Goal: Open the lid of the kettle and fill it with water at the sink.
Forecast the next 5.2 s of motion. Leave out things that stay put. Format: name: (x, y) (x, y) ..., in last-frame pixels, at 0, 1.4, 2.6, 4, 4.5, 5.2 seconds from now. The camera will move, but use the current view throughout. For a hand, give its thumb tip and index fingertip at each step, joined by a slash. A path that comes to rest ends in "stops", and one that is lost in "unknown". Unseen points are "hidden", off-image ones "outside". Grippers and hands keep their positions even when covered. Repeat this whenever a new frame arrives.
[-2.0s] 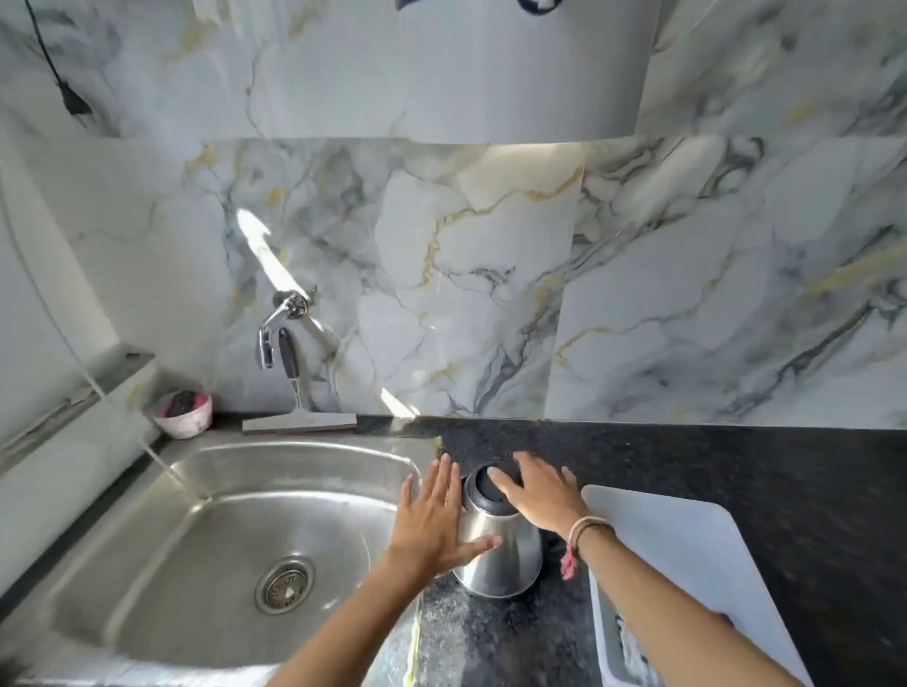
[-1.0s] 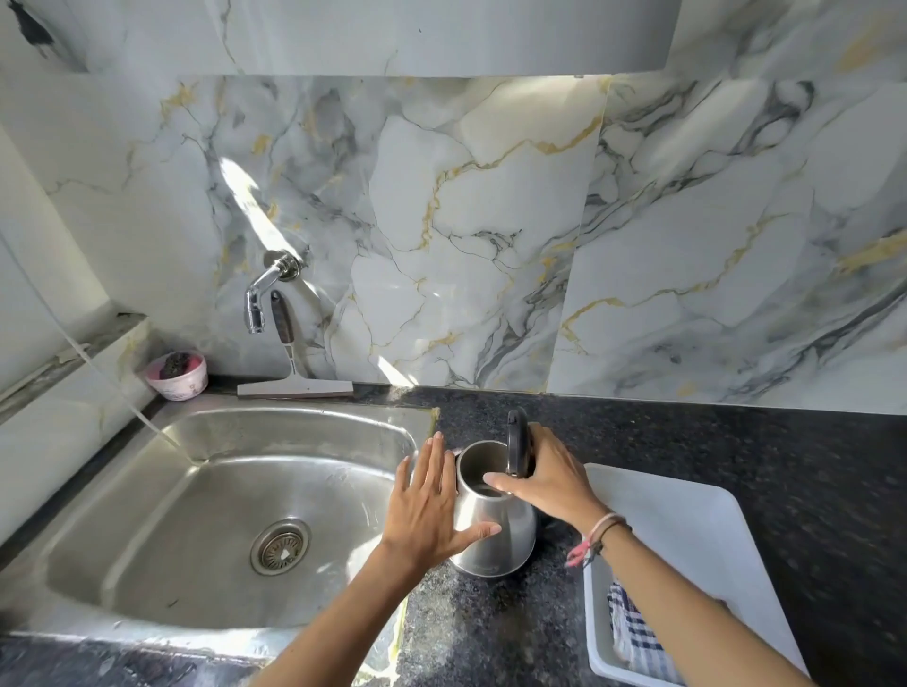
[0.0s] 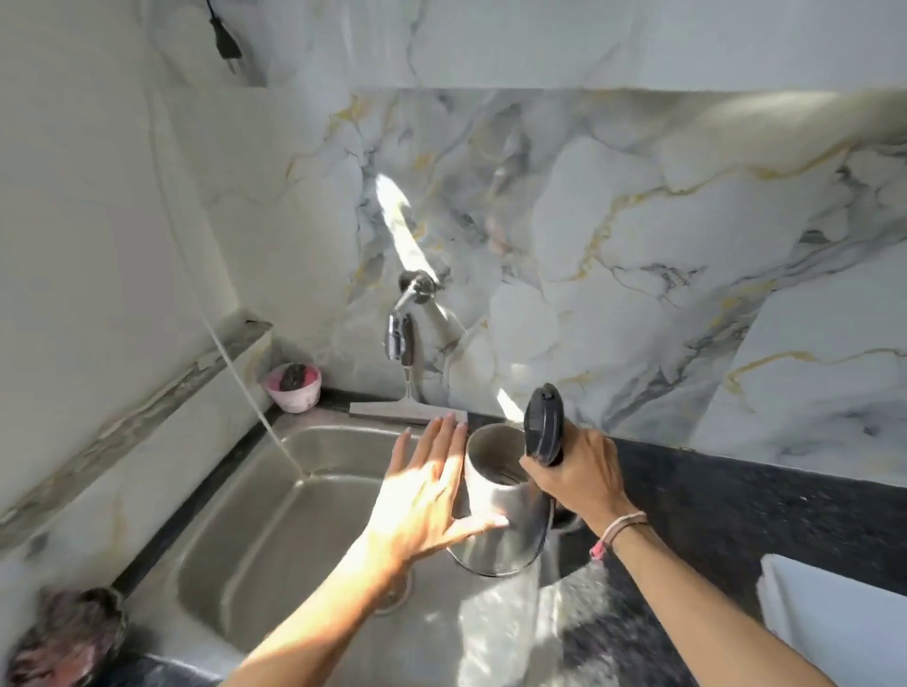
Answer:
stainless steel kettle with black lid: (505, 507) (399, 424) (415, 425) (412, 413) stops
left hand: (503, 522)/(454, 441) (399, 342)/(392, 358) (395, 417)/(382, 366) (388, 348)/(400, 344) stops
right hand: (524, 456)/(544, 440) (415, 384)/(438, 379) (426, 383)/(448, 381) (426, 372)/(446, 371) (426, 370)/(448, 369) (418, 374)/(441, 373)

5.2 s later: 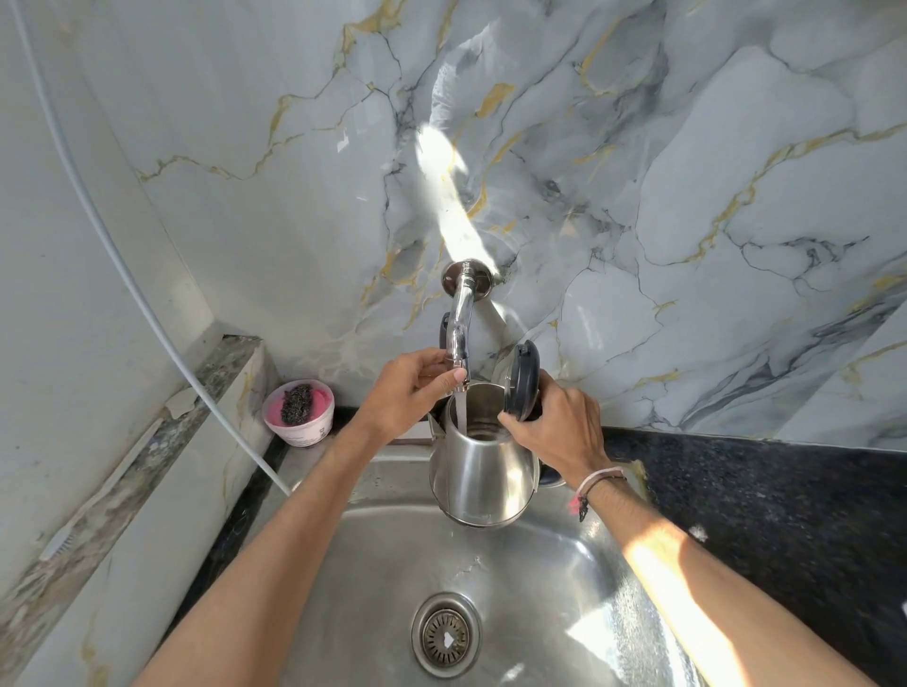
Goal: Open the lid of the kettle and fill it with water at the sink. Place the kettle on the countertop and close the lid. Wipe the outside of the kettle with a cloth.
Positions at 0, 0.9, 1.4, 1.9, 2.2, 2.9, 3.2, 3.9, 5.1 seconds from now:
stainless steel kettle with black lid: (483, 459) (693, 616) outside outside outside outside outside outside outside
left hand: (460, 375)/(462, 367) (734, 672)/(636, 530) outside/(844, 675) outside outside outside outside outside outside/(772, 670)
right hand: (501, 410)/(525, 402) (761, 580)/(770, 540) outside outside outside outside outside outside/(851, 608) outside/(852, 570)

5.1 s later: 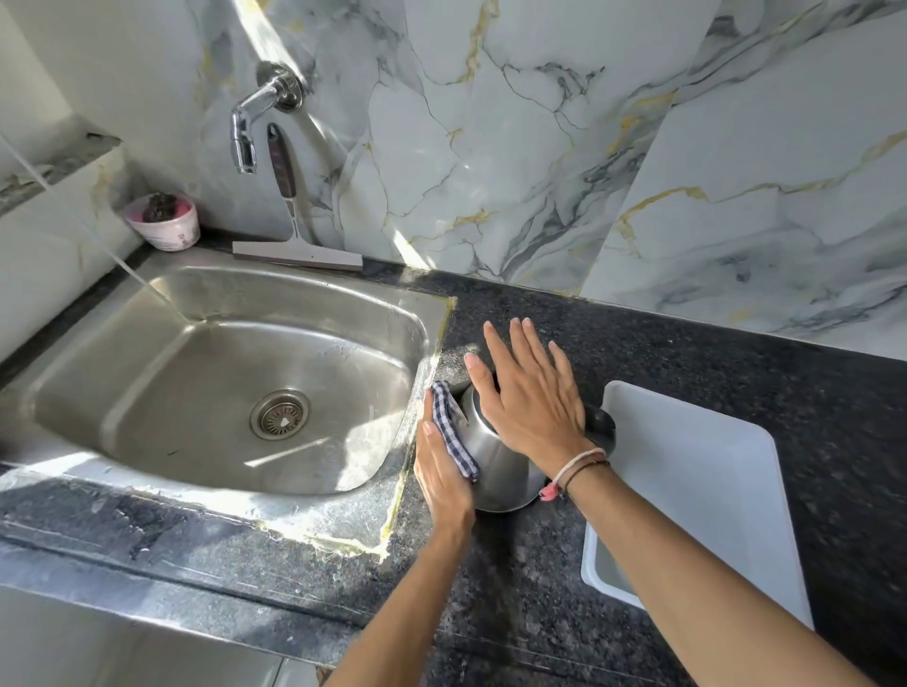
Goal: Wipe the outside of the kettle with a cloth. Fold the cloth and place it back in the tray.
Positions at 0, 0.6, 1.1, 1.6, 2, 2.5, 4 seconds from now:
stainless steel kettle with black lid: (499, 458) (509, 451) (500, 455) (499, 456) (517, 447) (513, 444) (512, 435)
blue and white checkered cloth: (453, 431) (464, 427) (403, 415) (455, 392) (485, 389) (469, 409) (704, 569)
left hand: (429, 420)/(436, 396) (444, 426)/(427, 403) (385, 411)/(393, 413) (444, 384)/(461, 374) (466, 378)/(489, 359) (453, 394)/(467, 377) (647, 541)/(650, 513)
right hand: (476, 358)/(494, 322) (476, 355)/(494, 321) (475, 390)/(472, 337) (495, 383)/(513, 381) (514, 352)/(524, 315) (509, 346)/(527, 313) (706, 536)/(718, 527)

